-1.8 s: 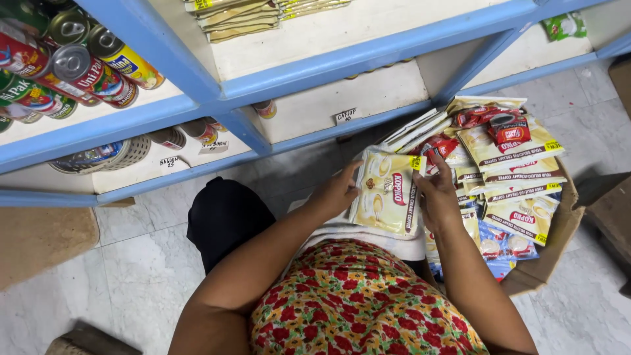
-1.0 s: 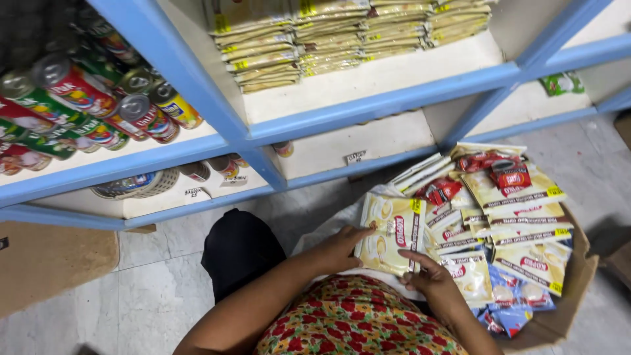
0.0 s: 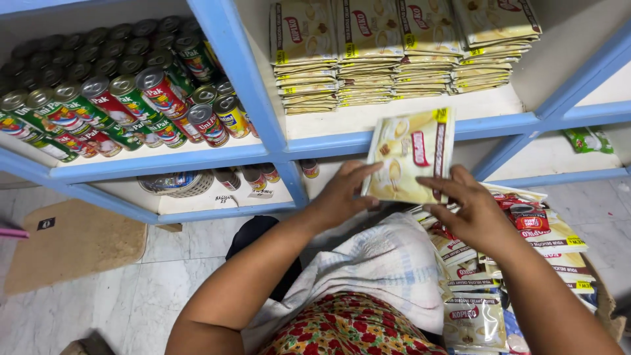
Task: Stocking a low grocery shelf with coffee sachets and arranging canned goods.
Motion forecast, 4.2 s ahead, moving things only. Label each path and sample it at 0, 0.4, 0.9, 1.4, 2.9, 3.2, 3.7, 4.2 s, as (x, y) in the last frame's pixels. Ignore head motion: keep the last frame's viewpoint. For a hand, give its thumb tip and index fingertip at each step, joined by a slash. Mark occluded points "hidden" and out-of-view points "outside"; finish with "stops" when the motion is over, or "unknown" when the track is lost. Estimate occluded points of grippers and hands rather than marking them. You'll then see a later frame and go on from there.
cream Kopiko coffee sachet bundle: (410, 156) (358, 76) (331, 59) (306, 39) hidden hidden hidden hidden
cream Kopiko coffee sachet bundle: (474, 320) (474, 320) (474, 320) (474, 320) (474, 320) (465, 309) (473, 326) (501, 285)
left hand: (377, 205)/(382, 164) (339, 133)/(334, 92) (323, 106)/(312, 73) (322, 104)/(313, 66) (363, 232)/(374, 230) (364, 237)/(376, 236) (354, 238)/(368, 237) (363, 239)/(375, 235)
right hand: (428, 211)/(419, 179) (386, 125)/(376, 97) (361, 96)/(351, 74) (336, 68)/(334, 51) (501, 298)/(502, 289) (469, 309)/(470, 284) (477, 331)/(474, 305) (521, 305)/(520, 294)

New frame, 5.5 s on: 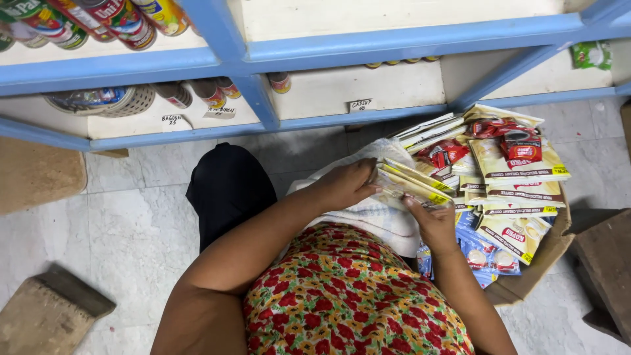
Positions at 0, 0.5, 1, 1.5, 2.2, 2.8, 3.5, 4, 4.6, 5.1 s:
cream Kopiko coffee sachet bundle: (412, 184) (406, 181) (400, 174) (396, 183) (397, 178) (402, 176) (406, 150) (463, 9) outside outside
left hand: (379, 188)/(376, 162) (376, 184)/(371, 165) (372, 174)/(364, 155) (357, 188)/(364, 164) (361, 198)/(372, 176) (364, 212)/(379, 179) (368, 177)/(379, 151) (388, 82)/(404, 40) outside outside
right hand: (409, 198)/(414, 184) (415, 193)/(421, 184) (410, 193)/(411, 186) (407, 200)/(407, 193) (409, 205)/(426, 182) (414, 213)/(417, 193) (425, 177)/(419, 154) (474, 83)/(473, 36) outside outside

